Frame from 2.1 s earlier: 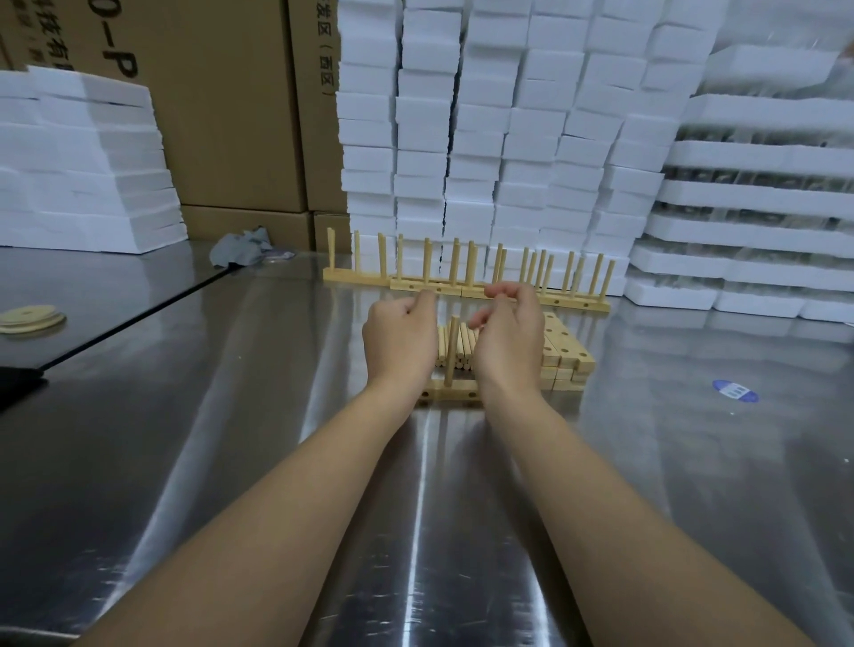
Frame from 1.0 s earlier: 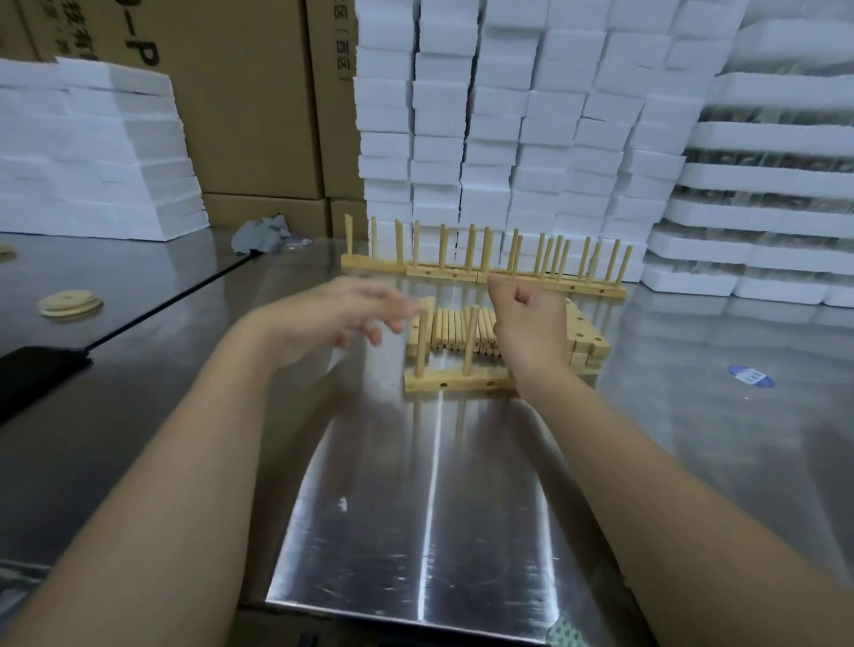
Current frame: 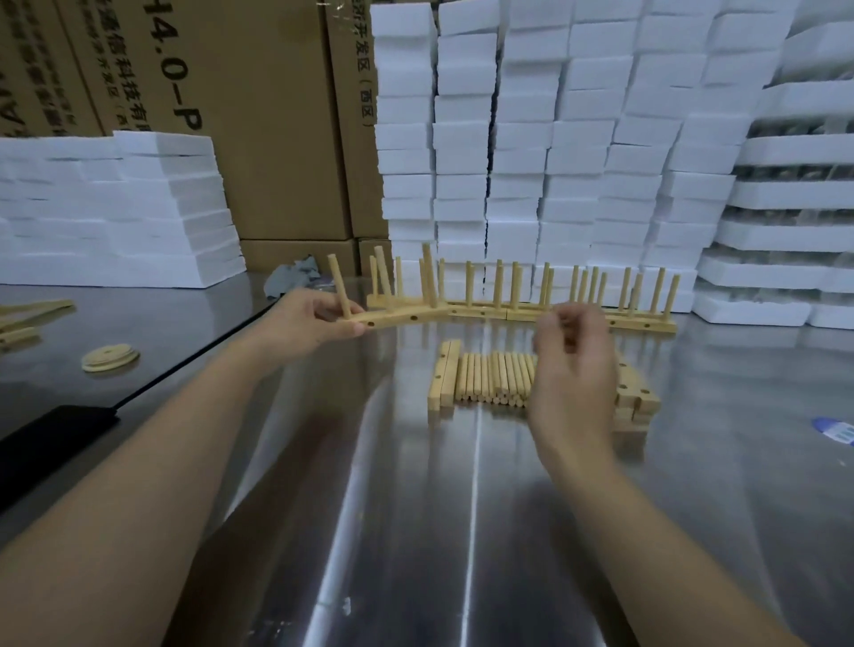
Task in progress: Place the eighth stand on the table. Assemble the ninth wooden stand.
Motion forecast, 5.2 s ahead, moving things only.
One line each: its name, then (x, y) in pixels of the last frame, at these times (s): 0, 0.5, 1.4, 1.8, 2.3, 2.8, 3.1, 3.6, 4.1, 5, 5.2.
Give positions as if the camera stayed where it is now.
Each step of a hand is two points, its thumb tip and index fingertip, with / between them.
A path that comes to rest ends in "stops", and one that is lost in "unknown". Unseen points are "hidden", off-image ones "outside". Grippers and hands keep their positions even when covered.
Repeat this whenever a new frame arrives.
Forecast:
wooden stand with three pegs: (391, 310) (416, 317) (479, 316) (543, 316) (596, 320) (588, 322) (434, 317) (389, 306) stops
left hand: (367, 324)/(369, 319) (396, 325)/(396, 321) (456, 317)/(453, 314) (521, 320)/(511, 321) (572, 325)/(563, 322) (563, 326)/(555, 324) (410, 324)/(409, 316) (378, 311)/(360, 292) (414, 314)/(412, 307) (403, 334)/(415, 335) (406, 335)/(417, 336)
right hand: (544, 313)/(536, 319) (423, 383)/(426, 403) (415, 387)/(430, 401) (431, 381)/(443, 397) (453, 386)/(453, 393) (431, 408)/(443, 414) (427, 390)/(435, 403) (431, 399)/(433, 397) (428, 399)/(434, 416) (574, 419)/(576, 354) (585, 407)/(576, 357)

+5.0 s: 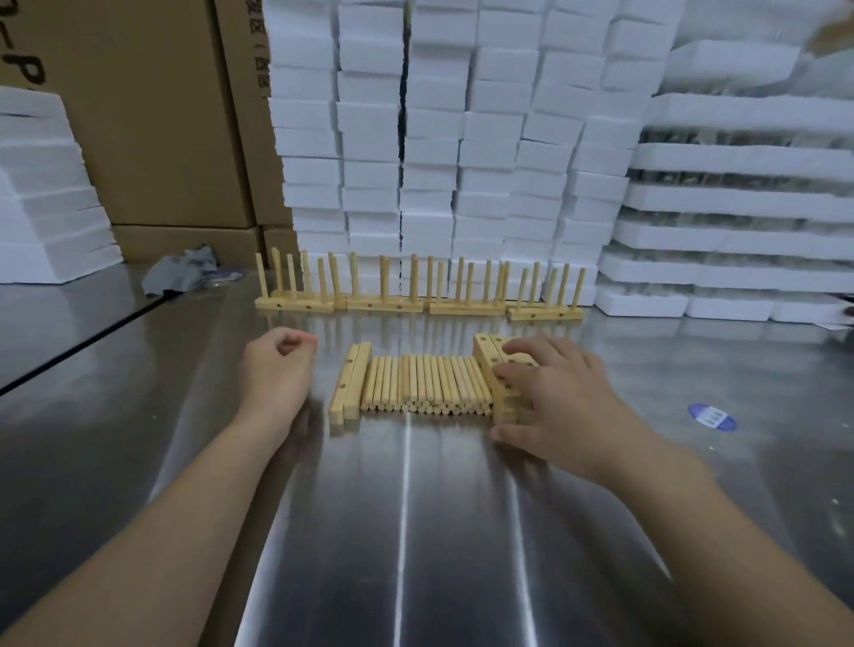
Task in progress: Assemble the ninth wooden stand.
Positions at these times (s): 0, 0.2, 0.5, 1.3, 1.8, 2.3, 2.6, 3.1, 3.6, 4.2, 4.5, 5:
wooden base bar with three holes: (495, 364) (495, 367) (510, 362) (421, 447) stops
wooden dowel: hidden hidden hidden hidden hidden hidden hidden hidden (410, 388) (423, 355) (421, 364) (429, 360)
left hand: (305, 339)/(318, 339) (308, 340)/(320, 341) (306, 340)/(319, 340) (314, 341)/(328, 340) (413, 394)/(414, 364) (420, 404)/(419, 377) (408, 399)/(428, 377) (402, 402)/(428, 382) (411, 407)/(417, 381) (381, 314)/(395, 307) (386, 319)/(400, 317) (411, 337)/(415, 317)
right hand: (482, 425)/(486, 356) (493, 411)/(485, 359) (486, 359)/(478, 334) (474, 448)/(463, 436) (469, 447)/(461, 428) (463, 447)/(458, 424) (463, 445)/(459, 426) (462, 443)/(460, 425) (461, 440)/(460, 423) (448, 389)/(456, 359) (438, 411)/(448, 402) (436, 410)/(447, 429)

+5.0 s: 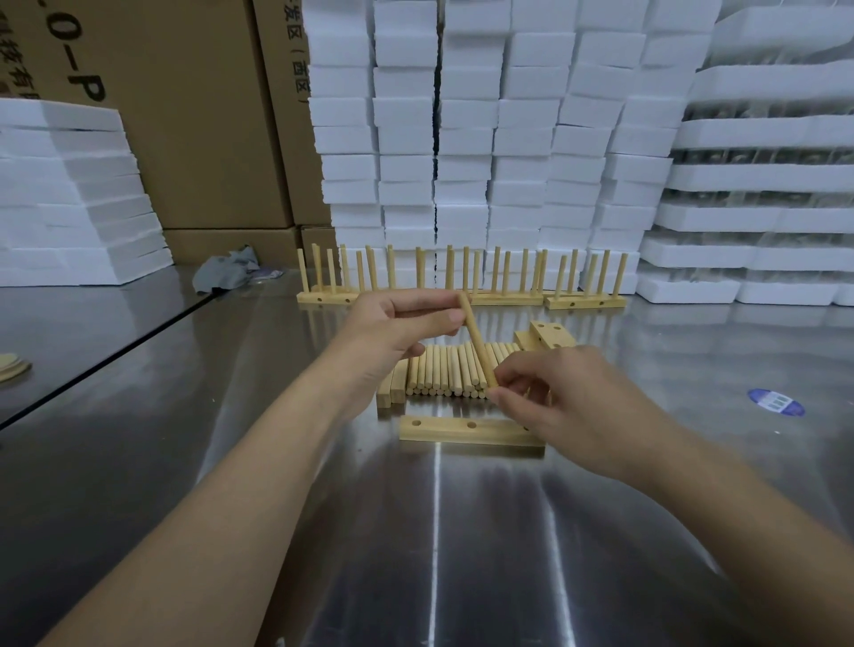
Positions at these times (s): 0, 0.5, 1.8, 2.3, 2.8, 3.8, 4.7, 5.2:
wooden base bar with three holes: (471, 431) (468, 430) (470, 430) (439, 440) stops
wooden dowel: (478, 340) (469, 357) (416, 384) (418, 389) stops
left hand: (460, 317)/(461, 299) (459, 320)/(460, 312) (409, 351)/(413, 342) (418, 358)/(419, 348) (433, 359)/(425, 375) (445, 339)/(435, 363) (432, 350)/(427, 397) (425, 347)/(422, 394)
right hand: (486, 390)/(498, 407) (481, 418)/(491, 433) (485, 442)/(480, 428) (422, 401)/(415, 382) (424, 419)/(414, 415) (420, 418)/(418, 420) stops

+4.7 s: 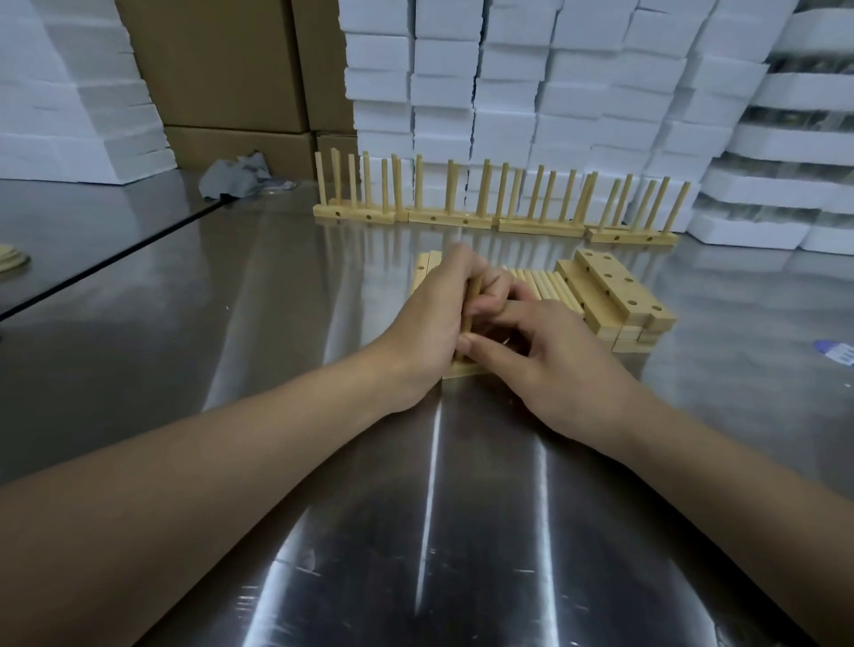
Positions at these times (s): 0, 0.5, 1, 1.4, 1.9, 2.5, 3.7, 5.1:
wooden dowel: (470, 310) (463, 309) (463, 308) (460, 308) (423, 303) stops
pale wooden dowel: hidden hidden hidden hidden (498, 285) (477, 279) (497, 219) (501, 306)
left hand: (478, 263)/(471, 315) (472, 258)/(465, 311) (474, 262)/(466, 314) (461, 230)/(494, 283) (449, 362)/(458, 343) (449, 359)/(456, 341) (467, 287)/(453, 267) (443, 363)/(449, 348)
right hand: (461, 339)/(449, 341) (460, 338)/(447, 343) (461, 341)/(448, 348) (517, 308)/(489, 302) (509, 317)/(491, 318) (469, 319)/(448, 322) (623, 179)/(546, 189) (505, 285)/(483, 273)

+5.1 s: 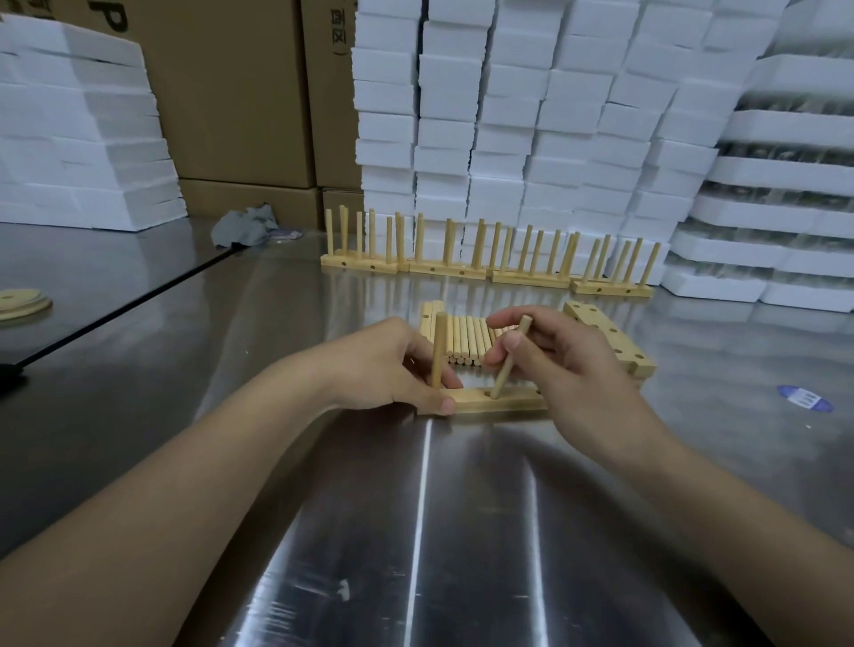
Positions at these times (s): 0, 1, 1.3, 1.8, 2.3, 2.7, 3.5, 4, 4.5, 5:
wooden base bar with three holes: (491, 400) (490, 403) (489, 405) (468, 401) (452, 398) stops
pale wooden dowel: (510, 356) (498, 361) (499, 362) (457, 356) stops
wooden dowel: hidden hidden hidden hidden hidden (511, 272) (478, 288) (483, 292) (486, 285) (493, 294)
left hand: (452, 405)/(456, 392) (454, 403)/(458, 390) (451, 404)/(458, 390) (428, 397)/(437, 386) (412, 396)/(424, 386) (443, 334)/(446, 327) (440, 293)/(450, 267) (432, 291)/(442, 269) (436, 303)/(441, 274) (446, 310)/(460, 293)
right hand: (508, 336)/(489, 325) (485, 348)/(479, 353) (480, 349)/(482, 352) (554, 268)/(533, 290) (504, 358)/(489, 337) (561, 277)/(557, 258) (514, 306)/(520, 288) (518, 308)/(529, 292) (530, 300)/(544, 277) (545, 277)/(526, 265)

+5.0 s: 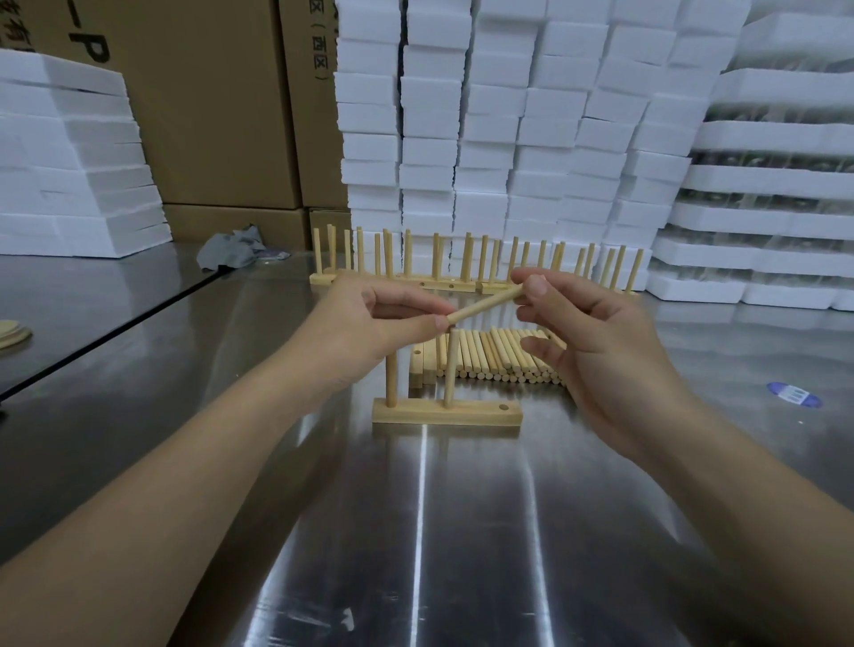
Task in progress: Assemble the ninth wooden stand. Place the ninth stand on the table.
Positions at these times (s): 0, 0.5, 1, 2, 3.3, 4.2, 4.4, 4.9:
wooden base bar with three holes: (447, 414) (447, 414) (447, 414) (447, 414) (452, 416) (463, 337) (457, 261) (438, 289)
wooden dowel: (391, 368) (391, 368) (391, 368) (391, 368) (391, 368) (405, 279) (416, 204) (406, 257)
pale wooden dowel: (451, 368) (455, 370) (453, 370) (453, 368) (453, 368) (472, 280) (469, 218) (441, 263)
wooden dowel: (486, 304) (518, 363) (512, 367) (512, 367) (510, 373) (527, 289) (515, 223) (473, 262)
left hand: (440, 322)/(452, 305) (458, 343)/(464, 326) (458, 343)/(463, 329) (444, 381)/(450, 316) (419, 413)/(429, 399) (335, 344)/(363, 318) (305, 315)/(312, 307) (322, 309)/(325, 319)
right hand: (536, 285)/(517, 274) (513, 325)/(509, 336) (511, 329)/(498, 339) (513, 304)/(490, 333) (515, 328)/(527, 361) (507, 291)/(516, 323) (502, 221)/(509, 253) (472, 270)/(478, 280)

